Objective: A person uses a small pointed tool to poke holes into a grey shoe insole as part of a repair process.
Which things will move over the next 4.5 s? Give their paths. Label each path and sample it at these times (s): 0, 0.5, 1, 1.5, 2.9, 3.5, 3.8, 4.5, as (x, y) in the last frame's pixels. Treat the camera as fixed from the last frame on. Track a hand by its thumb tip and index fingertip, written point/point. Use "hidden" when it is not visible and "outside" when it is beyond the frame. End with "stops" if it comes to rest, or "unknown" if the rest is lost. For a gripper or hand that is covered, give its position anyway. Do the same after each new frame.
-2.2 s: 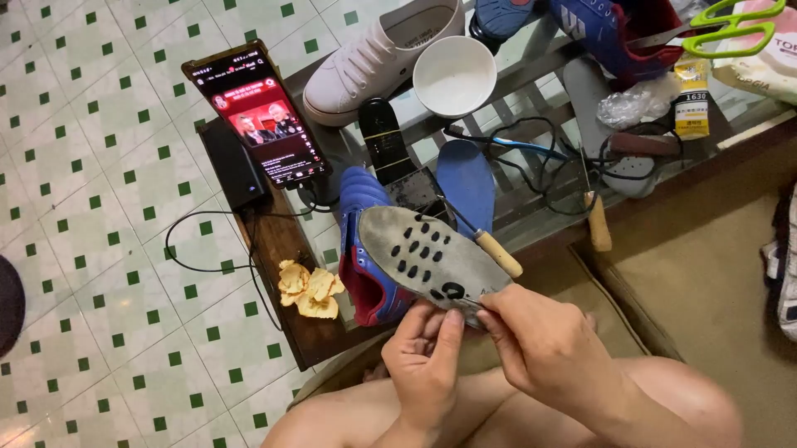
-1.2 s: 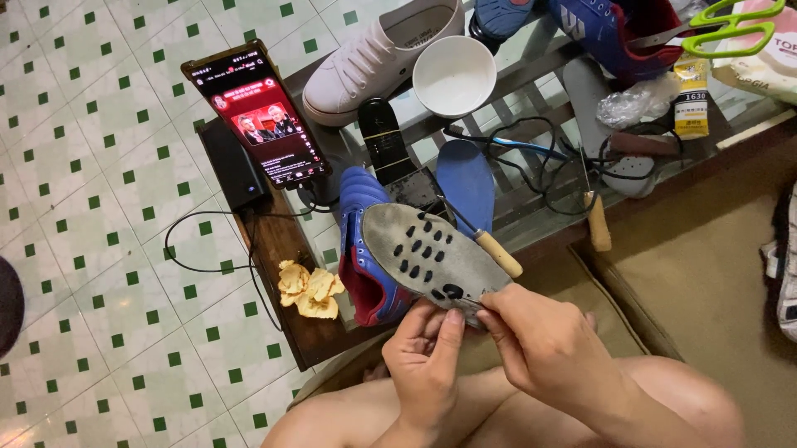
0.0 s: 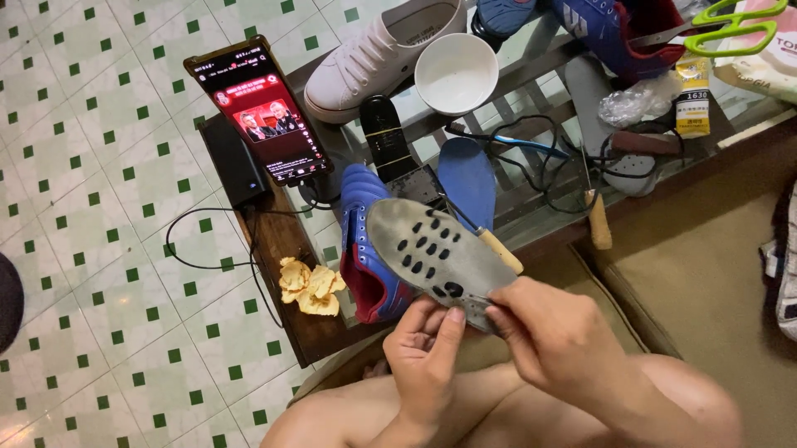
grey shoe insole: (461, 264) (484, 322) (494, 331) (493, 336) (434, 263) (432, 265) (434, 264) (446, 270)
metal tweezers: (488, 304) (498, 309) (496, 319) (495, 319) (472, 301) (466, 301) (465, 303) (472, 305)
black shoelace: (426, 246) (478, 263) (493, 275) (494, 277) (402, 257) (399, 260) (399, 259) (417, 270)
left hand: (457, 319)/(458, 306) (454, 322)/(465, 296) (463, 327)/(480, 306) (462, 330)/(481, 309) (456, 315)/(447, 305) (457, 315)/(440, 295) (455, 316)/(449, 307) (459, 321)/(447, 305)
right hand: (497, 316)/(493, 300) (515, 317)/(506, 298) (518, 323)/(504, 312) (526, 321)/(506, 313) (485, 313)/(477, 294) (477, 314)/(469, 298) (477, 315)/(470, 303) (491, 317)/(476, 298)

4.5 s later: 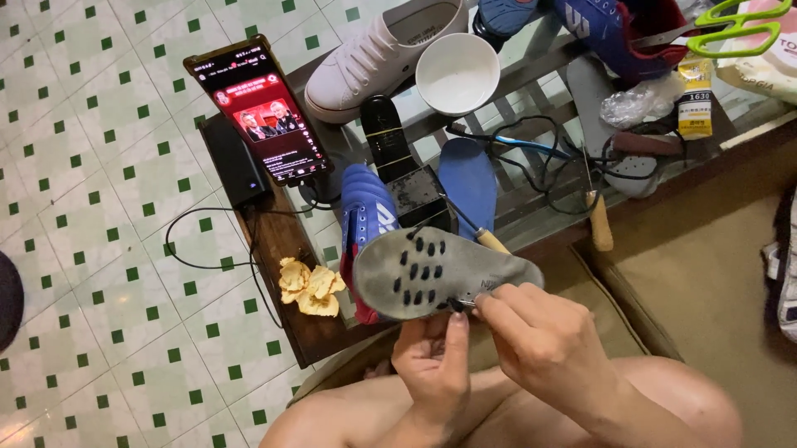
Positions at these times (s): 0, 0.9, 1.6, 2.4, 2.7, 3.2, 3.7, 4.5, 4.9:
grey shoe insole: (448, 271) (445, 271) (447, 274) (445, 276) (420, 268) (415, 335) (326, 375) (303, 393) (312, 388)
metal tweezers: (474, 306) (483, 299) (478, 301) (476, 304) (503, 302) (436, 379) (383, 440) outside outside
black shoelace: (420, 271) (406, 267) (411, 273) (414, 278) (386, 268) (368, 337) (275, 392) (251, 414) (261, 407)
left hand: (461, 322)/(449, 306) (443, 309)/(465, 305) (451, 315)/(467, 310) (458, 315)/(474, 310) (435, 308)/(453, 310) (413, 370)/(419, 392) (324, 410)/(338, 403) (301, 430)/(319, 414) (309, 427)/(326, 411)
right hand: (494, 319)/(479, 299) (501, 313)/(492, 293) (493, 311)/(490, 292) (493, 315)/(482, 301) (515, 319)/(504, 303) (440, 409)/(433, 397) (563, 308)/(558, 286) (454, 318)/(443, 309) (497, 333)/(493, 340)

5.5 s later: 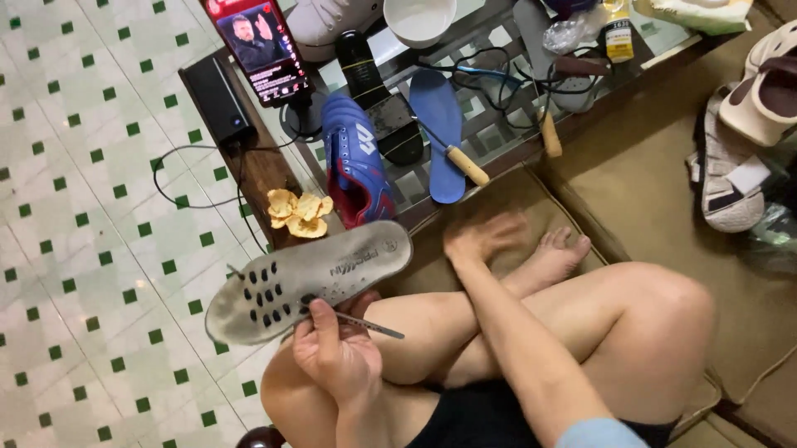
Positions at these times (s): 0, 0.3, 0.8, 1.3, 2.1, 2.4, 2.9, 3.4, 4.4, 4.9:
grey shoe insole: (310, 279) (307, 279) (316, 281) (323, 278) (391, 170) (392, 172) (399, 185) (403, 189) stops
metal tweezers: (369, 325) (364, 323) (370, 325) (376, 324) (446, 221) (458, 196) (441, 200) stops
black shoelace: (264, 296) (262, 296) (272, 296) (280, 296) (343, 181) (349, 181) (365, 194) (372, 196) stops
left hand: (315, 305)/(324, 301) (312, 306)/(324, 301) (319, 306)/(332, 302) (333, 305)/(342, 303) (379, 213)/(401, 196) (387, 208)/(414, 214) (413, 217)/(430, 228) (421, 217)/(434, 223) (422, 216)/(427, 212) (423, 220)/(431, 215)
right hand: (458, 218)/(487, 217) (420, 262)/(423, 262) (459, 293)/(465, 296) (443, 291)/(424, 286) (462, 237)/(466, 231) (469, 213)/(459, 188) (457, 211)/(452, 200) (459, 214)/(453, 206) stops

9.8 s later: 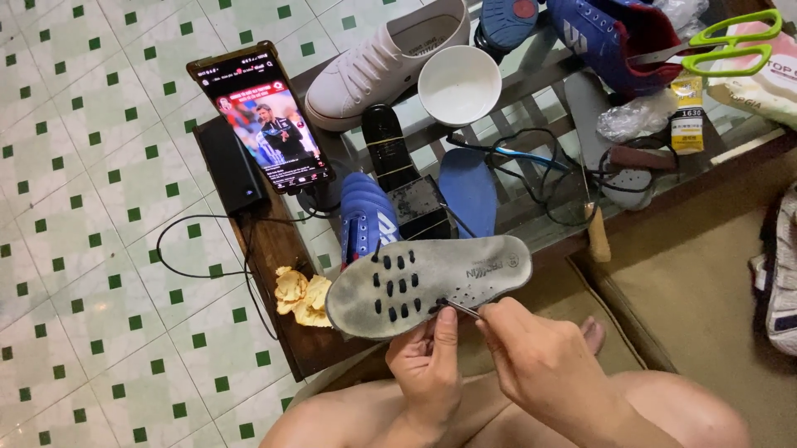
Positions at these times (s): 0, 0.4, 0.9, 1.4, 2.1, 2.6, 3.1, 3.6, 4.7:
grey shoe insole: (430, 284) (435, 281) (433, 280) (433, 280) (438, 276) (440, 277) (438, 277) (456, 275) (499, 305)
black shoelace: (396, 286) (398, 283) (394, 284) (396, 283) (400, 278) (401, 278) (403, 279) (413, 268) (455, 265)
left hand: (449, 317)/(453, 305) (452, 319)/(460, 312) (450, 319)/(459, 320) (450, 319)/(460, 325) (451, 317)/(459, 317) (454, 317)/(462, 322) (452, 316)/(461, 312) (453, 314)/(463, 301) (477, 328)/(484, 323)
right hand: (492, 330)/(486, 320) (494, 330)/(487, 323) (496, 328)/(490, 320) (495, 328)/(489, 317) (505, 326)/(499, 317) (501, 327)/(495, 319) (500, 330)/(495, 318) (530, 303)/(528, 288) (510, 324)/(489, 304)

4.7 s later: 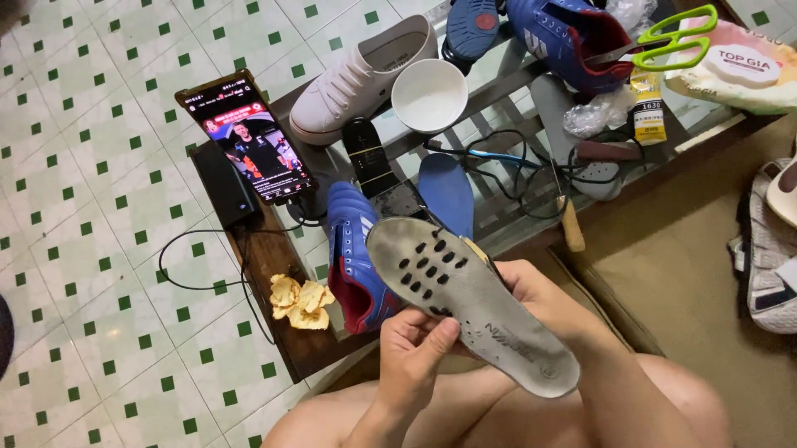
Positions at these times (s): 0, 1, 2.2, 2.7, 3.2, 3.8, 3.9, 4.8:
grey shoe insole: (471, 302) (452, 321) (242, 278) (210, 285) (308, 259) (390, 275) (388, 270) (403, 262)
metal tweezers: hidden (516, 277) hidden hidden hidden hidden hidden (593, 247)
black shoelace: (427, 266) (402, 276) hidden hidden (562, 258) (490, 262) (521, 314) (529, 270)
left hand: (450, 325)/(458, 320) (425, 333)/(438, 314) (243, 313)/(245, 301) (220, 316)/(218, 303) (315, 297)/(328, 276) (363, 304)/(385, 291) (365, 305)/(388, 291) (391, 297)/(399, 275)
right hand: (481, 319)/(461, 302) (495, 306)/(485, 309) unknown

